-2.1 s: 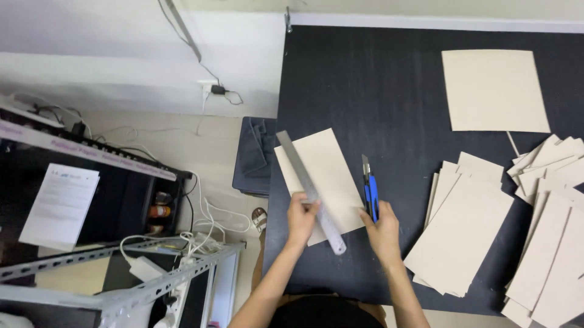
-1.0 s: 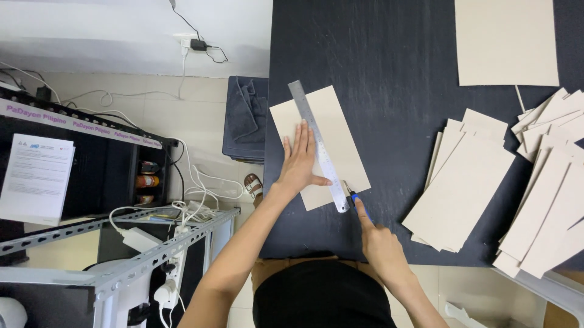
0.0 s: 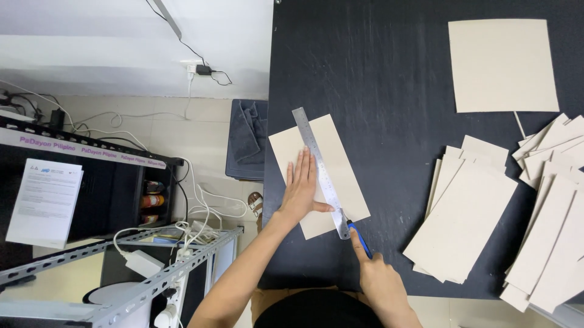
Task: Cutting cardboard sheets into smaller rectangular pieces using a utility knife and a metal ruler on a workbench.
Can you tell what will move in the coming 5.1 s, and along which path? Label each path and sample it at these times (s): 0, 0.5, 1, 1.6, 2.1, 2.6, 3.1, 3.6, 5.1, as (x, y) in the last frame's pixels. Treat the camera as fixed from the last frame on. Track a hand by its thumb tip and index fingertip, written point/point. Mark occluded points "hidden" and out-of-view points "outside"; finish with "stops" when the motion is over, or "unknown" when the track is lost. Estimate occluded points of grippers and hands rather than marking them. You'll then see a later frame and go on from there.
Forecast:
short steel ruler: (321, 173) (321, 174) (321, 175) (322, 174) (321, 174) (322, 176) (321, 176) (322, 176) (373, 177)
blue utility knife: (358, 235) (358, 235) (345, 181) (323, 152) (338, 160) (331, 174) (327, 136) (339, 184) (551, 252)
rectangular cardboard sheet: (319, 176) (319, 176) (319, 176) (319, 176) (319, 176) (319, 176) (319, 176) (319, 176) (387, 199)
left hand: (333, 212)/(312, 155) (333, 213)/(312, 157) (329, 212)/(312, 160) (329, 216)/(312, 161) (329, 215)/(312, 161) (327, 216)/(313, 161) (328, 216)/(313, 161) (329, 215)/(313, 161) (375, 189)/(368, 170)
right hand: (374, 270)/(354, 233) (375, 269)/(353, 232) (352, 198)/(339, 178) (327, 168)/(318, 147) (335, 186)/(330, 155) (327, 201)/(319, 170) (330, 160)/(326, 132) (338, 210)/(333, 184) (522, 258)/(537, 264)

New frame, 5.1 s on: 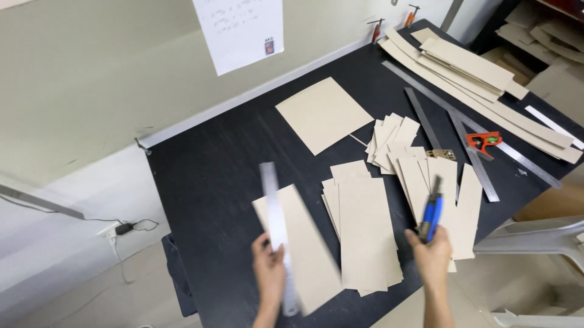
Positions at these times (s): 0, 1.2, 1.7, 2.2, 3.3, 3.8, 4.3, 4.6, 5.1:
blue utility knife: (432, 212) (408, 235) stops
rectangular cardboard sheet: (301, 249) (375, 232) stops
large square cardboard sheet: (324, 115) (324, 115) (324, 115) (323, 105) (274, 284) (274, 282) (259, 294) (265, 300) (269, 291)
long steel ruler with wooden stop: (436, 148) (434, 139) (451, 65) (472, 176) (299, 303) outside outside outside outside
right hand: (409, 232)/(422, 229) (424, 144)/(439, 136) (445, 83)/(456, 70) (516, 172)/(501, 172) (334, 310)/(328, 265) outside/(322, 258) (324, 325)/(318, 292) (330, 321)/(321, 296) (331, 319)/(323, 298)

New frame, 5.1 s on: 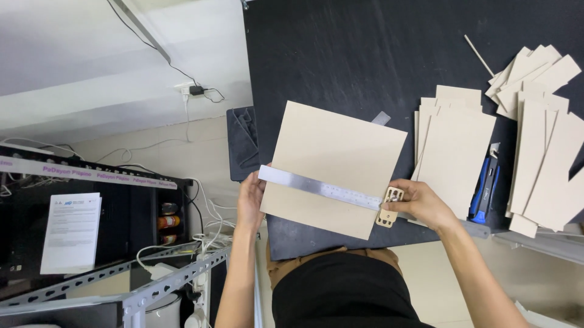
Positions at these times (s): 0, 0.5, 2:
large square cardboard sheet: (332, 169) (338, 168) (287, 189)
long steel ruler with wooden stop: (372, 202) (381, 201) (329, 211)
left hand: (254, 173)/(270, 168) (278, 180)/(273, 172) (232, 182)/(233, 174)
right hand: (383, 212)/(381, 194) (385, 206)/(381, 188) (327, 211)/(331, 195)

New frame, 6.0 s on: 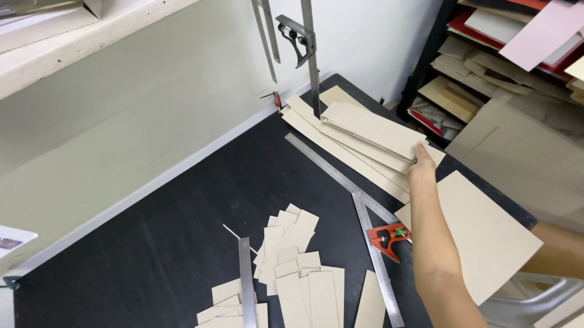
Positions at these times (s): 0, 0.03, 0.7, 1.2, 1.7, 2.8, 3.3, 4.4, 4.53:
stack of long cardboard pieces: (376, 133) (376, 133) (374, 160) outside outside stops
right hand: (420, 142)/(423, 157) (418, 142)/(424, 158) (408, 183)/(416, 192) outside outside outside outside outside outside

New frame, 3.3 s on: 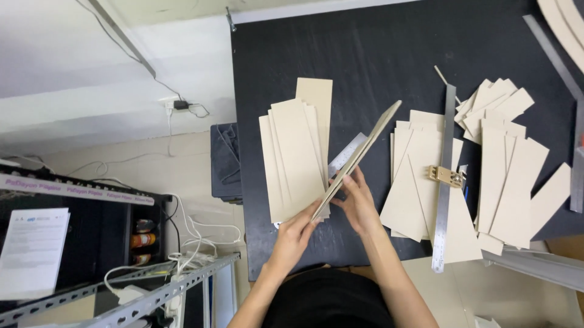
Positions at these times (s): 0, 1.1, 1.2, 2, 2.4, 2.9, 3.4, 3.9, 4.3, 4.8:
bunch of wide cardboard panels: (357, 161) (378, 175) (353, 180) (326, 202) (323, 204) (334, 187) (380, 215) (385, 216) (359, 239) (361, 247)
left hand: (321, 218)/(325, 200) (318, 194)/(304, 166) (332, 198)/(297, 149) (324, 201)/(290, 145) (317, 178)/(284, 158) (331, 209)/(337, 183) (366, 248)/(376, 214) (382, 258)/(388, 216) (363, 303)/(348, 190) (361, 315)/(348, 218)
right hand: (342, 175)/(353, 162) (384, 207)/(350, 168) (367, 225)/(338, 178) (343, 249)/(331, 198) (330, 228)/(319, 196) (338, 208)/(371, 167) (374, 181)/(373, 164) (363, 189)/(360, 169) (344, 200)/(336, 176) (332, 214)/(323, 183)

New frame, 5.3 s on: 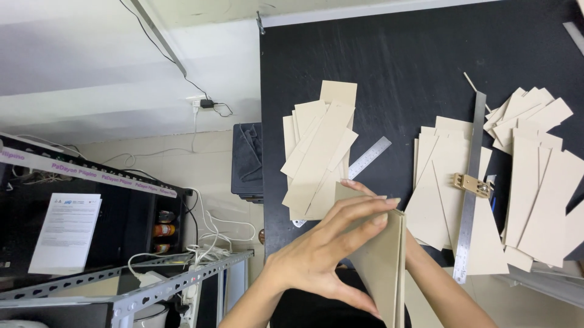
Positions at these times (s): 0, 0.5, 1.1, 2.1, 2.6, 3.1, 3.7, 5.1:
bunch of wide cardboard panels: (381, 253) (378, 241) (344, 200) (344, 188) (338, 195) (338, 199) (327, 184) (327, 186)
left hand: (379, 313)/(383, 221) (344, 305)/(340, 196) (260, 214)/(254, 122) (292, 162)/(276, 142) (298, 169)/(284, 162) (286, 170)/(284, 168) (313, 188)/(314, 168) (318, 195)/(305, 167)
right hand: (368, 222)/(355, 182) (377, 250)/(362, 193) (400, 234)/(364, 205) (368, 191)/(332, 198) (367, 188)/(322, 205) (363, 198)/(320, 211) (320, 217)/(337, 174) (328, 216)/(338, 172)

